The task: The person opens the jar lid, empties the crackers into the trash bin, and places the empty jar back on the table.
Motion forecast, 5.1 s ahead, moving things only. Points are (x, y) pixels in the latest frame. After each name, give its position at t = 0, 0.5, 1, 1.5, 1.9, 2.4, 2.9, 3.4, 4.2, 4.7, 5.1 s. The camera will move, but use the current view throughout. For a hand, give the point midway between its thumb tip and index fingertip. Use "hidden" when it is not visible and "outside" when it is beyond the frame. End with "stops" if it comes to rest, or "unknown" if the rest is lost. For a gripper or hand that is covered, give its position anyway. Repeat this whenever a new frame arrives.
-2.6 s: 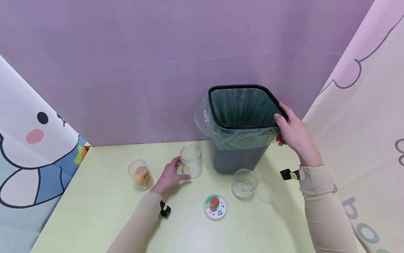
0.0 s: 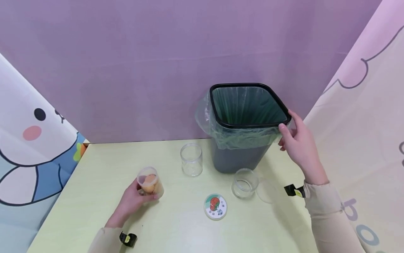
tall clear plastic jar: (150, 183) (164, 190) (180, 195) (193, 196) (201, 197) (207, 197) (211, 195) (214, 196) (208, 188) (209, 190) (211, 195)
small translucent jar lid: (148, 176) (162, 183) (178, 187) (199, 189) (209, 189) (216, 183) (220, 178) (227, 180) (221, 174) (225, 177) (225, 180)
bunch of golden crackers: (150, 184) (165, 191) (180, 196) (191, 198) (199, 199) (204, 201) (207, 198) (212, 199) (205, 190) (207, 193) (208, 198)
left hand: (151, 186) (165, 193) (180, 201) (191, 202) (200, 203) (206, 213) (209, 214) (212, 215) (202, 200) (204, 203) (208, 213)
right hand: (283, 117) (260, 150) (220, 185) (200, 191) (201, 189) (208, 183) (211, 179) (219, 183) (218, 171) (216, 176) (216, 182)

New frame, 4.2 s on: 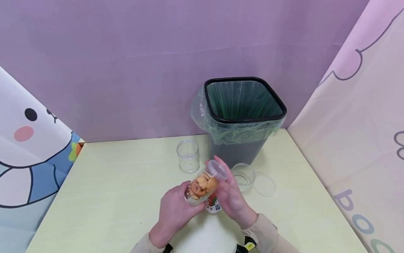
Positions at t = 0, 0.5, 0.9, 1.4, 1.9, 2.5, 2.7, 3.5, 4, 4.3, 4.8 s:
tall clear plastic jar: (205, 184) (206, 187) (208, 192) (203, 186) (204, 185) (209, 200) (207, 197) (203, 183) (201, 190) (197, 188) (187, 183)
small translucent jar lid: (217, 170) (221, 172) (221, 176) (215, 170) (217, 169) (222, 189) (220, 184) (216, 168) (221, 172) (224, 172) (218, 178)
bunch of golden crackers: (202, 186) (204, 189) (205, 194) (201, 188) (202, 187) (205, 204) (204, 200) (200, 186) (198, 193) (194, 192) (186, 187)
left hand: (199, 196) (201, 199) (206, 209) (202, 199) (201, 196) (206, 218) (205, 213) (198, 196) (200, 207) (196, 205) (189, 197)
right hand: (214, 167) (212, 172) (212, 178) (213, 171) (211, 170) (217, 191) (216, 182) (209, 169) (214, 172) (218, 173) (211, 180)

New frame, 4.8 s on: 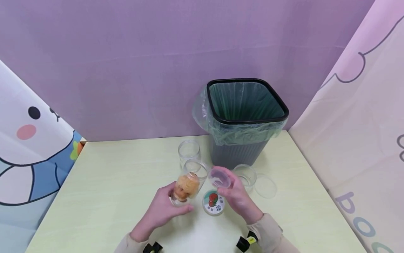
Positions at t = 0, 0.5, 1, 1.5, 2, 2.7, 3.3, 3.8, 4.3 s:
tall clear plastic jar: (189, 183) (187, 181) (188, 181) (187, 182) (185, 181) (182, 179) (179, 178) (176, 174) (175, 174)
small translucent jar lid: (220, 179) (206, 187) (197, 200) (197, 200) (196, 202) stops
bunch of golden crackers: (187, 187) (185, 184) (186, 184) (185, 185) (182, 186) (179, 183) (178, 182) (174, 178) (173, 178)
white lid with fruit picture: (214, 202) (214, 202) (220, 198) (225, 195) (221, 201) stops
left hand: (190, 198) (189, 195) (189, 194) (189, 196) (186, 196) (183, 193) (181, 191) (177, 188) (176, 188)
right hand: (212, 181) (198, 190) (187, 199) (193, 201) (193, 203) (198, 187) (242, 147) (282, 116) (279, 104)

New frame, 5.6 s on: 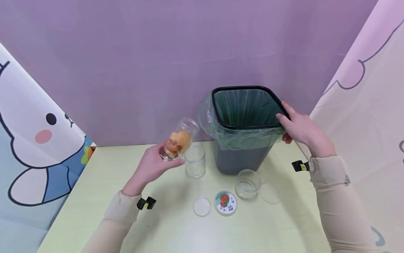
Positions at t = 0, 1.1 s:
tall clear plastic jar: (179, 140) (198, 113)
bunch of golden crackers: (177, 143) (195, 114)
left hand: (179, 154) (186, 125)

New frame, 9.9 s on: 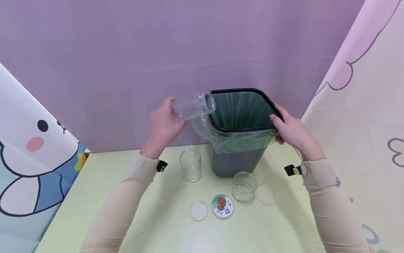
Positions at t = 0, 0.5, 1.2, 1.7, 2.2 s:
tall clear plastic jar: (193, 106) (173, 129) (163, 164) (159, 168) (169, 165)
left hand: (179, 109) (167, 135) (164, 173) stops

